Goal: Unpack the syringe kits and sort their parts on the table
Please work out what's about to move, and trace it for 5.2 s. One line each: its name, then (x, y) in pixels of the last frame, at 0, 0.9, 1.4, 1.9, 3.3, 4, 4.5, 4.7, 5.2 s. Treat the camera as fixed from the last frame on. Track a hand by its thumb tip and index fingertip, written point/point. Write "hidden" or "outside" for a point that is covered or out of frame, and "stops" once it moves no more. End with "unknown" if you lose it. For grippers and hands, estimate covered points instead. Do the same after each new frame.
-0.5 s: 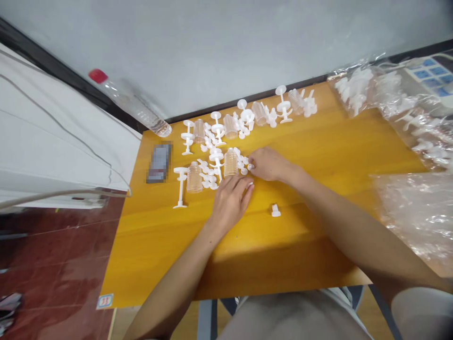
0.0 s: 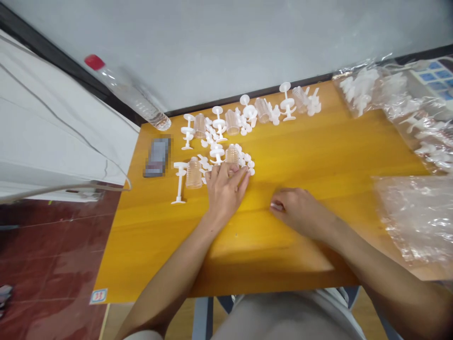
clear plastic kit bag: (430, 140) (430, 140) (435, 142) (438, 144) (269, 228) (260, 223) (268, 222) (275, 224) (275, 224)
clear syringe barrel: hidden hidden hidden hidden (289, 225) (268, 228) (177, 240) (252, 232) (274, 205)
white syringe plunger with cap: hidden hidden hidden hidden (264, 228) (225, 236) (113, 269) (202, 237) (246, 209)
small white nozzle: (273, 204) (250, 167) stops
left hand: (246, 175)/(247, 170) (252, 200)/(253, 193) (265, 210)/(269, 203) (269, 211)/(273, 206) (242, 249)/(246, 233) (205, 245)/(204, 238) (72, 284)/(81, 284) (172, 243)/(183, 238) (255, 201)/(253, 198)
right hand: (273, 201)/(276, 208) (252, 169)/(249, 165) (354, 89)/(400, 80) (408, 108)/(425, 109) (283, 233)/(286, 198) (283, 231)/(286, 195) (288, 229)/(285, 191) (276, 212)/(290, 235) (309, 186)/(326, 204)

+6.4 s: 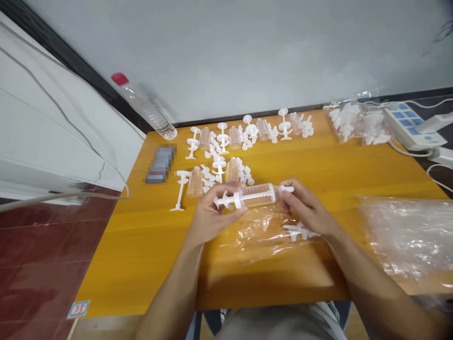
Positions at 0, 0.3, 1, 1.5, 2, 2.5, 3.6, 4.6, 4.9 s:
clear syringe barrel: (258, 195) (262, 201) (262, 197) (256, 200) (257, 196) (232, 175) (281, 165) (274, 160) (268, 161)
white syringe plunger with cap: (230, 200) (234, 200) (234, 202) (234, 203) (234, 199) (212, 186) (259, 177) (253, 166) (254, 178)
long white nozzle tip: (287, 190) (285, 200) (287, 193) (287, 196) (287, 191) (275, 157) hidden hidden hidden
left hand: (247, 208)/(237, 195) (247, 206)/(241, 191) (249, 213)/(242, 197) (242, 192)/(236, 194) (241, 195)/(235, 191) (217, 179)/(210, 178) (259, 167)/(249, 171) (252, 159)/(251, 154) (265, 173)/(264, 156)
right hand: (283, 193)/(283, 201) (286, 185)/(300, 206) (285, 185)/(297, 208) (276, 199)/(281, 204) (281, 192)/(285, 202) (278, 160)/(274, 158) (274, 158)/(286, 173) (275, 143)/(278, 143) (269, 147)/(270, 151)

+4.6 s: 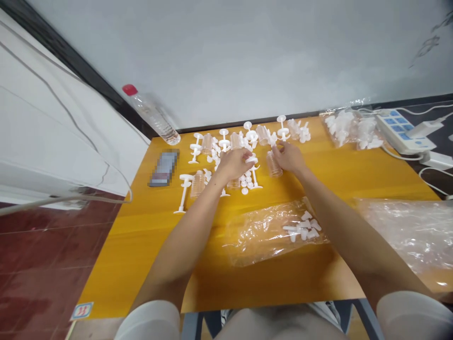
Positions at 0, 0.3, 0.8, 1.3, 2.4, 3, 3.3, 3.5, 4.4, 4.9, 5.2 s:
clear plastic kit bag: (277, 232) (277, 232) (277, 232) (277, 232) (273, 232) (270, 234) (270, 225) (270, 221) (277, 212) (275, 216) (275, 216)
white syringe plunger with cap: (253, 170) (255, 181) (257, 184) (253, 170) stops
left hand: (253, 163)/(252, 159) (265, 176)/(264, 160) (263, 178)/(266, 164) (229, 215)/(229, 210) (235, 246)/(225, 249) (264, 251)/(287, 238) (266, 238)/(288, 224) (270, 237)/(287, 219) (278, 225)/(286, 203) (285, 226)/(296, 214) (282, 224)/(291, 210)
right hand: (274, 148)/(278, 148) (269, 152)/(269, 155) (271, 149)/(271, 162) (294, 174)/(296, 170) (309, 219)/(311, 208) (307, 212)/(304, 204) (314, 204)/(311, 197) (316, 200)/(314, 193) (317, 192)/(311, 183) (306, 190)/(302, 180) (306, 186)/(302, 178)

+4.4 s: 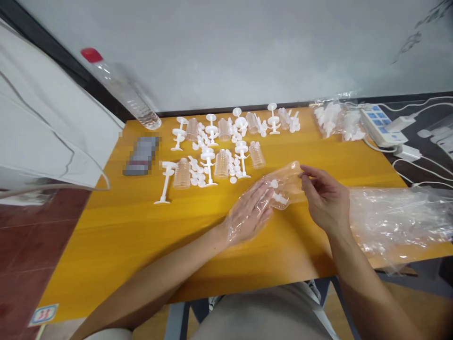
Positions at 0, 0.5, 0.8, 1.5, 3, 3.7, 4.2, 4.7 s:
clear plastic kit bag: (265, 200) (263, 205) (262, 205) (267, 202) (270, 199) (298, 185) (407, 210) hidden
left hand: (266, 213)/(274, 190) (272, 213)/(284, 201) (269, 212)/(279, 197) (269, 213)/(280, 193) (268, 216)/(273, 191) (262, 223)/(277, 214) (252, 223)/(263, 210) (254, 225)/(262, 208)
right hand: (304, 179)/(299, 170) (294, 177)/(290, 168) (294, 173)/(290, 165) (302, 169)/(297, 162) (306, 161)/(303, 151) (344, 150)/(341, 140) unknown

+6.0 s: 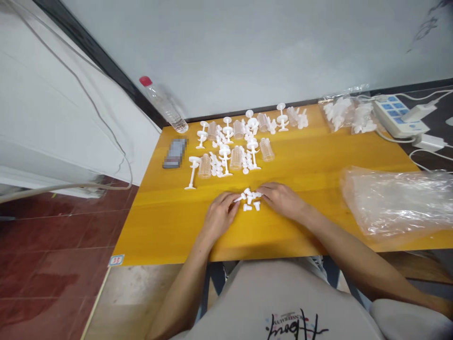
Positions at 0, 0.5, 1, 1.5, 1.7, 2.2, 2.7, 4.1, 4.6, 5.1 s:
long white nozzle tip: (239, 198) (280, 142) (271, 150) (273, 151) (273, 151) hidden hidden hidden hidden hidden
small white nozzle: (258, 195) (287, 147) (285, 152) (283, 155) (285, 154) (288, 149) (277, 151) stops
small white nozzle: (247, 192) (247, 192) (247, 192) (248, 190) (251, 181) (281, 151) (272, 154) stops
small white nozzle: (253, 195) (253, 195) (253, 195) (253, 195) (253, 195) (253, 195) (253, 195) (285, 156) (278, 154) (278, 154)
small white nozzle: (247, 208) (247, 208) (247, 208) (247, 208) (247, 208) (247, 208) (247, 208) (242, 204) (261, 185) (277, 160)
left hand: (238, 202)/(241, 198) (274, 141)/(277, 142) (268, 148)/(271, 142) (248, 192)/(253, 190) (251, 185)/(256, 181) (280, 152)/(279, 151) (273, 158)/(270, 148) (240, 205)/(243, 204) (261, 191)/(258, 187) (246, 200)/(250, 199)
right hand: (264, 194)/(257, 196) (288, 151)/(285, 147) (284, 156)/(281, 152) (285, 159)/(281, 156) (284, 158)/(280, 153) (287, 152)/(286, 150) (277, 154)/(276, 148) (286, 160)/(282, 158) (268, 181)/(265, 182) (280, 166)/(280, 158)

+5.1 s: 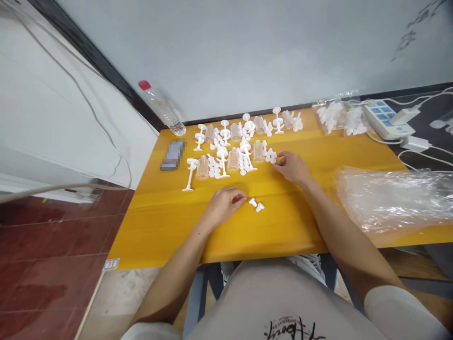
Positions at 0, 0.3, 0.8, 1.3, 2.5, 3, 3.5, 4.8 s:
small white nozzle: (253, 202) (254, 198) (274, 165) hidden hidden hidden hidden hidden
small white nozzle: (260, 207) (272, 184) (285, 158) (279, 159) stops
clear plastic kit bag: (330, 116) (330, 116) (330, 116) (332, 110) (266, 183) (263, 206) (268, 204) (266, 197)
clear syringe with white plunger: hidden hidden hidden hidden (271, 184) (270, 198) (269, 199) (265, 191)
left hand: (243, 200)/(247, 199) (252, 201)/(256, 200) (271, 168)/(273, 164) (270, 164)/(270, 157) (250, 180)/(238, 162) (243, 203)/(241, 207) (250, 204)/(250, 199) (240, 168)/(225, 162)
right hand: (276, 166)/(277, 159) (260, 213)/(260, 204) (286, 159)/(285, 157) (307, 121)/(325, 118) (287, 202)/(281, 185) (275, 216)/(275, 191) (277, 215)/(277, 192) (275, 214)/(285, 178)

